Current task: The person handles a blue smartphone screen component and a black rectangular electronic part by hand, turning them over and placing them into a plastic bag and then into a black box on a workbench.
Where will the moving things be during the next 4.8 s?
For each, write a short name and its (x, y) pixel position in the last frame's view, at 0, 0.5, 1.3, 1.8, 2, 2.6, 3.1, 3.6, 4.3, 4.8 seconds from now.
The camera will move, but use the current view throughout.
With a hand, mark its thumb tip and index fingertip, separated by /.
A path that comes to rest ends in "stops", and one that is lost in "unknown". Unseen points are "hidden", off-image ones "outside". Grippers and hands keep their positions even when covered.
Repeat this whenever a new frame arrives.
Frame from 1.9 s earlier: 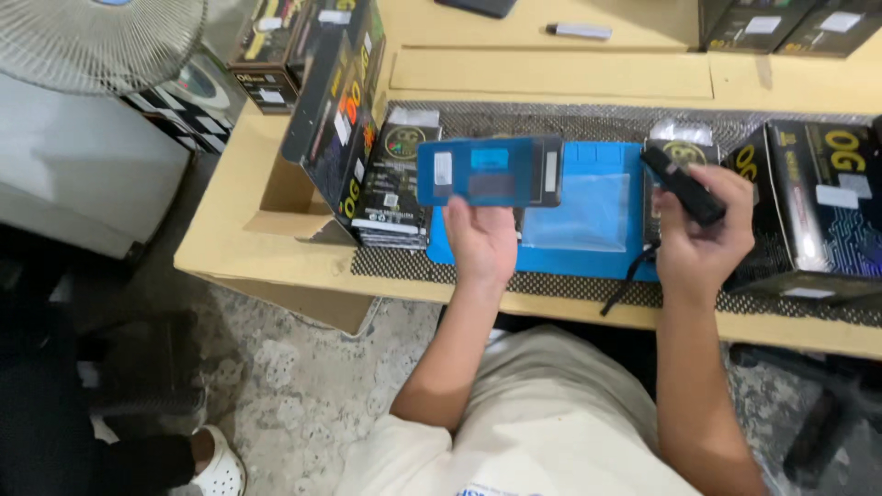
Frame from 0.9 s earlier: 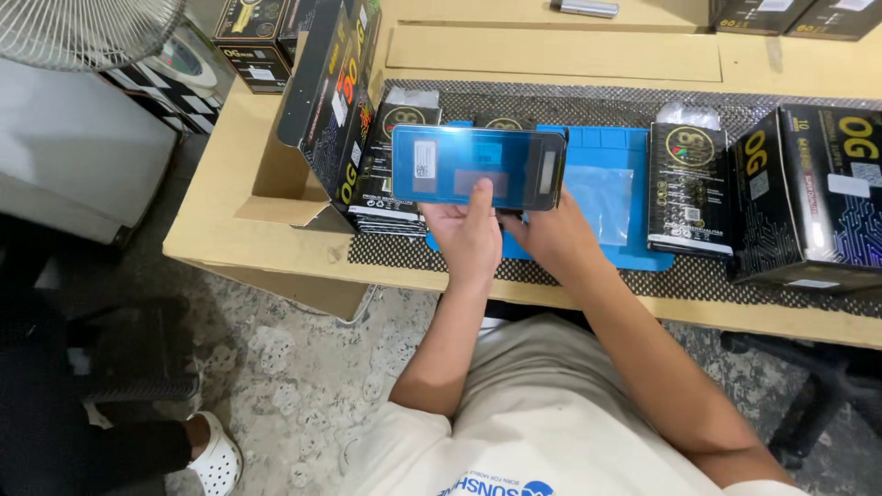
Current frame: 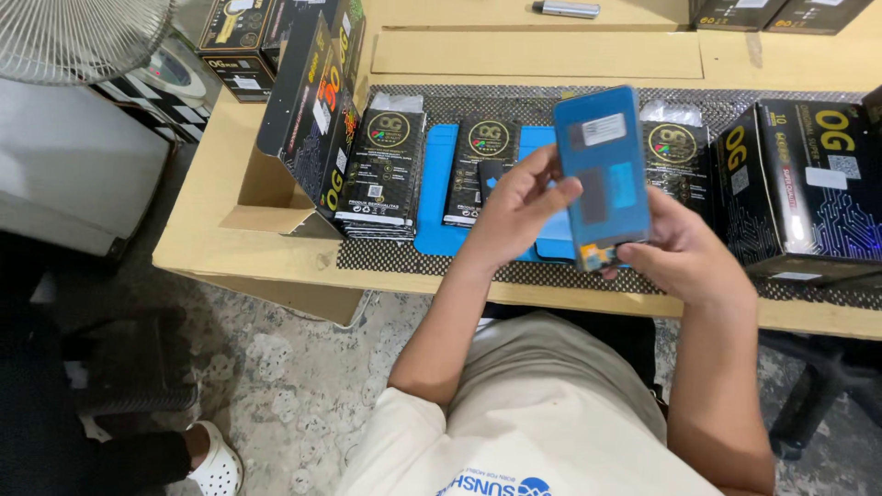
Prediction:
blue smartphone screen: (602, 174) (759, 138) (816, 84) (776, 65) (743, 72) (743, 61) (661, 60) (589, 46) (553, 73) (612, 86)
clear plastic bag: (555, 227) (555, 227) (626, 66) (592, 204) (580, 210) (594, 215) (582, 213) (549, 205) (569, 210) (578, 174)
left hand: (579, 184)/(592, 148) (545, 171)/(583, 164) (608, 39)/(603, 11) (587, 192)/(589, 148) (583, 187)/(589, 153) (574, 175)/(606, 153) (603, 168)/(609, 148) (564, 118)/(561, 89) (542, 115)/(547, 74) (563, 87)/(584, 61)
right hand: (621, 252)/(605, 188) (719, 235)/(750, 177) (750, 138)/(865, 76) (714, 150)/(783, 65) (695, 159)/(746, 58) (701, 151)/(747, 57) (640, 164)/(651, 87) (631, 144)/(614, 107) (632, 114)/(639, 94) (649, 91)/(664, 66)

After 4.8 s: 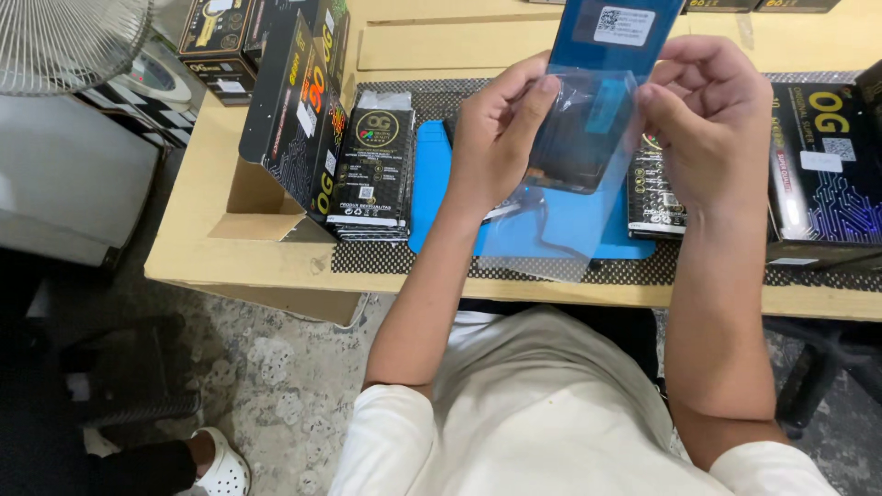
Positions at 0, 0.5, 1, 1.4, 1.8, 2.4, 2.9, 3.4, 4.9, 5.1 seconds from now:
blue smartphone screen: (601, 80) (597, 129) (603, 144) (599, 155) (588, 154) (580, 209) (585, 210) (589, 241) (696, 226) (700, 223)
black barcode scanner with strap: (506, 170) (506, 170) (506, 170) (506, 170) (506, 170) (506, 170) (506, 170) (506, 170) (545, 141) (577, 159)
clear plastic bag: (568, 176) (590, 147) (609, 132) (608, 142) (597, 148) (590, 208) (594, 207) (598, 238) (713, 226) (716, 223)
left hand: (551, 83)/(571, 55) (563, 52)/(575, 6) (609, 32)/outside (579, 78)/outside (498, 154)/(502, 133) (482, 180)/(496, 178) (510, 194)/(508, 175) (518, 224)/(518, 200) (567, 167)/(567, 178) (540, 136)/(537, 113)
right hand: (639, 83)/(653, 57) (673, 55)/(689, 18) (752, 33)/(714, 25) (662, 86)/(667, 81) (677, 123)/(687, 112) (678, 189)/(657, 177) (640, 190)/(669, 189) (648, 222)/(642, 229) (764, 240)/(757, 249) (772, 240)/(775, 253)

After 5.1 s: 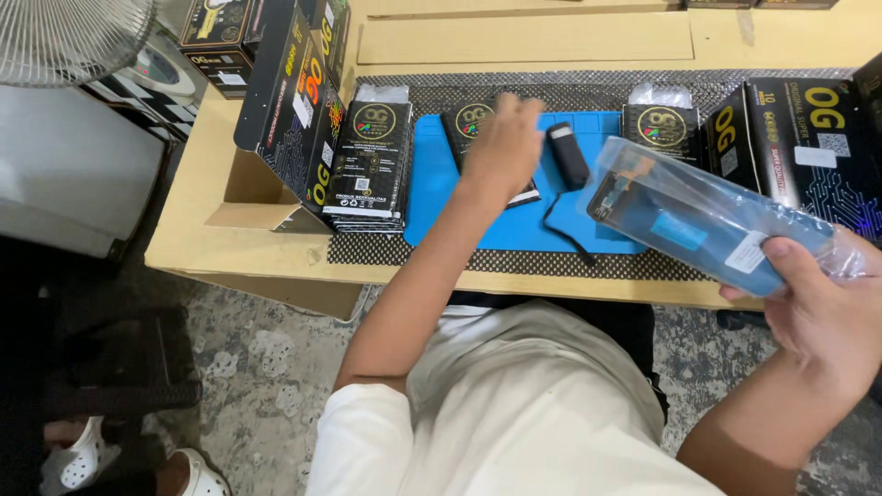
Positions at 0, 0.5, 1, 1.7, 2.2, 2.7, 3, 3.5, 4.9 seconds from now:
blue smartphone screen: (700, 220) (725, 213) (744, 225) (736, 224) (670, 212) hidden hidden hidden hidden
clear plastic bag: (717, 220) (739, 213) (755, 224) (757, 218) (708, 197) (685, 240) (670, 237) (577, 128) (667, 94)
black OG packaging sleeve: (482, 145) (496, 169) (499, 203) (539, 234) (552, 222) (572, 242) (575, 244) (571, 206) (679, 165)
left hand: (541, 131)/(539, 108) (530, 166)/(499, 145) (526, 238)/(514, 152) (537, 270)/(593, 183) (570, 262)/(604, 161) (581, 278)/(632, 190) (588, 290)/(624, 189) (598, 238)/(503, 136) (659, 236)/(655, 192)
right hand: (772, 238)/(775, 251) (800, 238)/(767, 240) (817, 244)/(783, 269) (801, 211)/(768, 220) (690, 227)/(667, 205) (662, 255)/(635, 198) (647, 250)/(640, 219) (575, 286)/(593, 242) (669, 243)/(673, 226)

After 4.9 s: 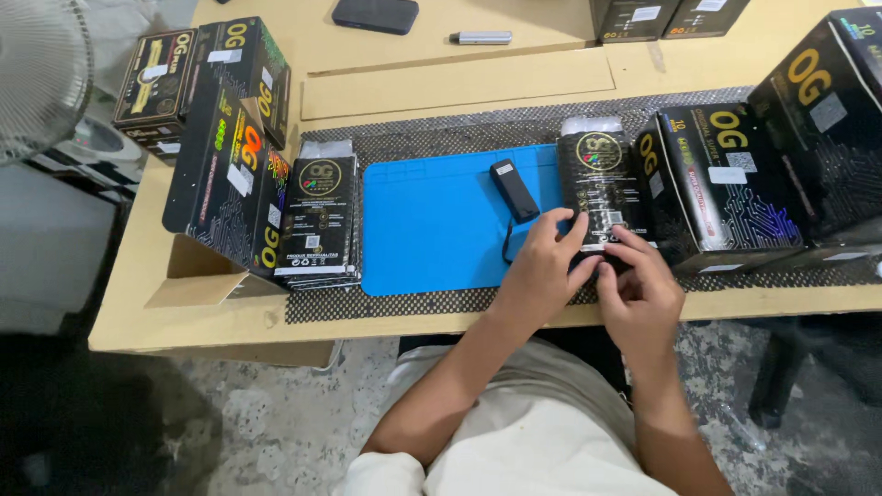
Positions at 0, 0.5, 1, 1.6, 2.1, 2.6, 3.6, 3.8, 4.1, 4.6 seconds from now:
black barcode scanner with strap: (514, 190) (500, 188) (503, 193) (545, 199) (534, 210) (521, 238) stops
black OG packaging sleeve: (601, 190) (518, 258) stops
black OG packaging sleeve: (316, 214) (316, 214) (316, 214) (316, 214) (316, 214) (316, 214) (340, 228) (331, 234) (336, 239) (391, 244)
dark screen in clear bag: hidden hidden hidden hidden (319, 149) (319, 149) (386, 171) (381, 178) (387, 182) (476, 198)
left hand: (596, 256)/(586, 215) (555, 243)/(537, 205) (527, 224)/(516, 211) (569, 235)/(561, 204) (553, 243)/(541, 207) (466, 310)/(461, 283) (328, 288)/(334, 281) (313, 291)/(316, 282) (318, 294)/(323, 277) (349, 304)/(354, 295)
right hand: (605, 262)/(605, 247) (608, 264)/(604, 251) (595, 261)/(591, 245) (596, 261)/(593, 242) (596, 265)/(591, 247) (540, 339)/(531, 329) (448, 328)/(446, 329) (437, 329)/(431, 334) (437, 331)/(433, 335) (467, 303)/(455, 307)

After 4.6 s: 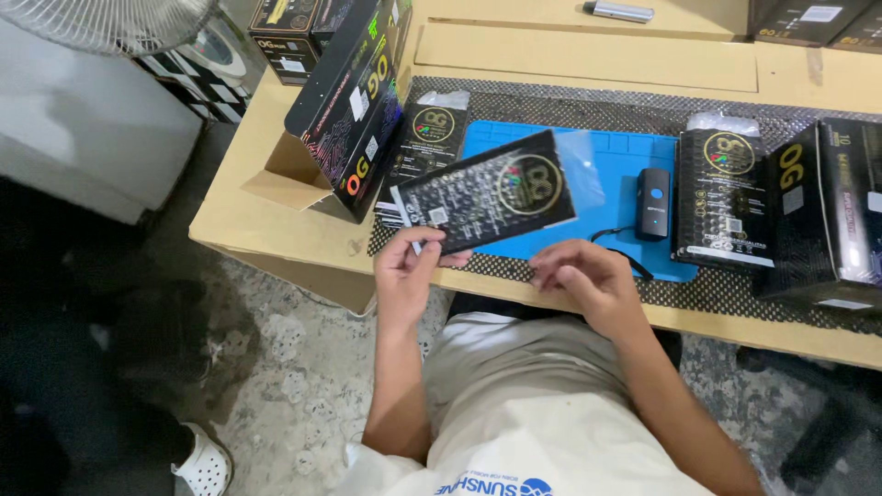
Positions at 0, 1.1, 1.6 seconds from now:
black OG packaging sleeve: (485, 196) (583, 202) (520, 170)
dark screen in clear bag: (579, 169) (776, 248) (776, 256)
left hand: (433, 244)/(440, 236) (564, 249)/(568, 175) (547, 204)/(509, 163)
right hand: (558, 267)/(542, 269) outside/(876, 252) outside/(870, 263)

